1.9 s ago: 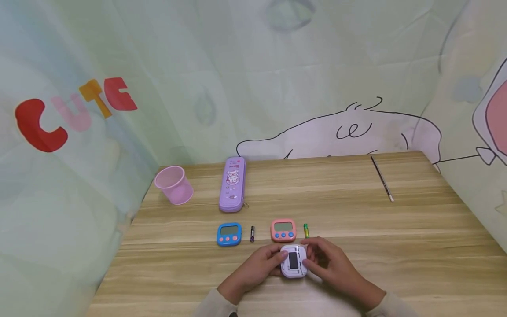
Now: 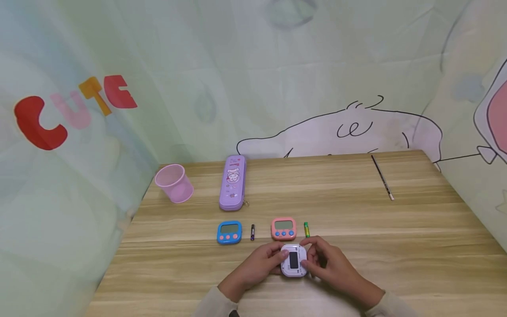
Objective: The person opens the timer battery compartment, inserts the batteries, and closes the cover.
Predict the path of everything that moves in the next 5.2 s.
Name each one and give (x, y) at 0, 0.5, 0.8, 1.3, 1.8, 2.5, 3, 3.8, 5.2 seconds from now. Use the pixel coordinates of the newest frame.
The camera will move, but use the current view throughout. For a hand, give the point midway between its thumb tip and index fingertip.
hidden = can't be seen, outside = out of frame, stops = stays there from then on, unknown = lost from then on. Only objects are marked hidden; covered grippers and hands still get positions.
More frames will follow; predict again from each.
white digital timer: (294, 261) (294, 260) (294, 260) (293, 260) (293, 260) (293, 260) (293, 260) (292, 258) (295, 246)
right hand: (290, 252) (293, 250) (294, 249) (293, 250) (293, 250) (293, 252) (293, 252) (288, 257) (296, 241)

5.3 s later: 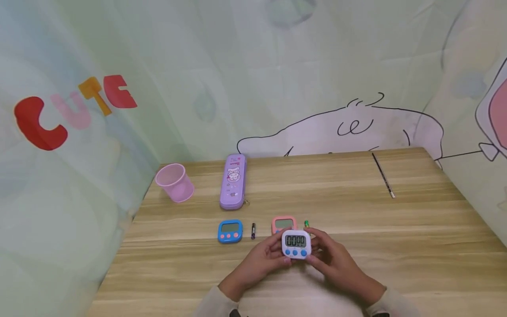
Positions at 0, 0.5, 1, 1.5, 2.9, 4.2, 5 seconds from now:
white digital timer: (296, 244) (298, 243) (305, 231) (313, 231) (344, 223) stops
left hand: (281, 242) (281, 241) (287, 231) (296, 231) (274, 224) stops
right hand: (295, 242) (293, 242) (298, 233) (306, 234) (337, 223) (337, 224) (339, 215)

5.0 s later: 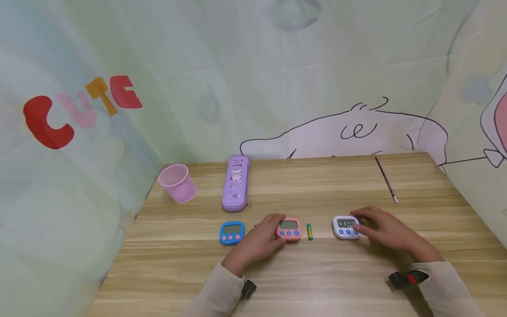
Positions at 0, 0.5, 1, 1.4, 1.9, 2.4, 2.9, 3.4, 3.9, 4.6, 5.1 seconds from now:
pink digital timer: (289, 229) (292, 224) (297, 224) (297, 225) (300, 232) stops
left hand: (276, 225) (280, 220) (284, 221) (284, 222) (287, 225) (287, 226) (288, 226) (286, 223) (285, 222) (287, 220) (286, 227)
right hand: (342, 218) (336, 213) (323, 221) (306, 227) (295, 232) (295, 232) (292, 235) (291, 234) (292, 230) stops

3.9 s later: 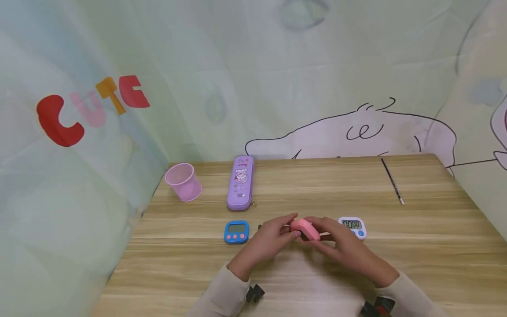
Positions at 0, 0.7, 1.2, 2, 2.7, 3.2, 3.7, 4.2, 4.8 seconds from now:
pink digital timer: (305, 230) (304, 229) (303, 232) (299, 252) stops
left hand: (289, 222) (291, 220) (291, 227) (288, 243) (286, 246) stops
right hand: (297, 230) (298, 225) (298, 227) (292, 243) (287, 241) stops

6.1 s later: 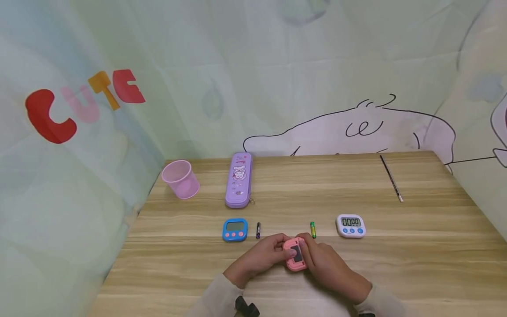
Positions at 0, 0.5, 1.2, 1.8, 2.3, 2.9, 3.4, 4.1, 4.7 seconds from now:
pink battery cover: hidden (307, 246) (311, 247) (314, 254) (311, 259) (312, 265) (317, 266) stops
right hand: (287, 240) (290, 234) (295, 233) (300, 240) (297, 247) (296, 252) (301, 254) (302, 252) (302, 225)

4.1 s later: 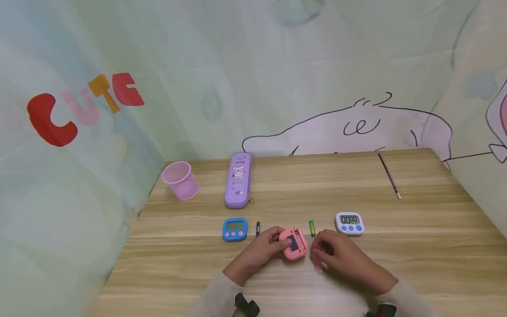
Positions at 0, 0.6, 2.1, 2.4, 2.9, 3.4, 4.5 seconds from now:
green and yellow battery: (312, 228) (312, 228) (313, 233) (312, 232) (304, 238) (301, 243) (301, 242)
right hand: (301, 250) (301, 223) (301, 234) (301, 233) (294, 237) (290, 244) (289, 238)

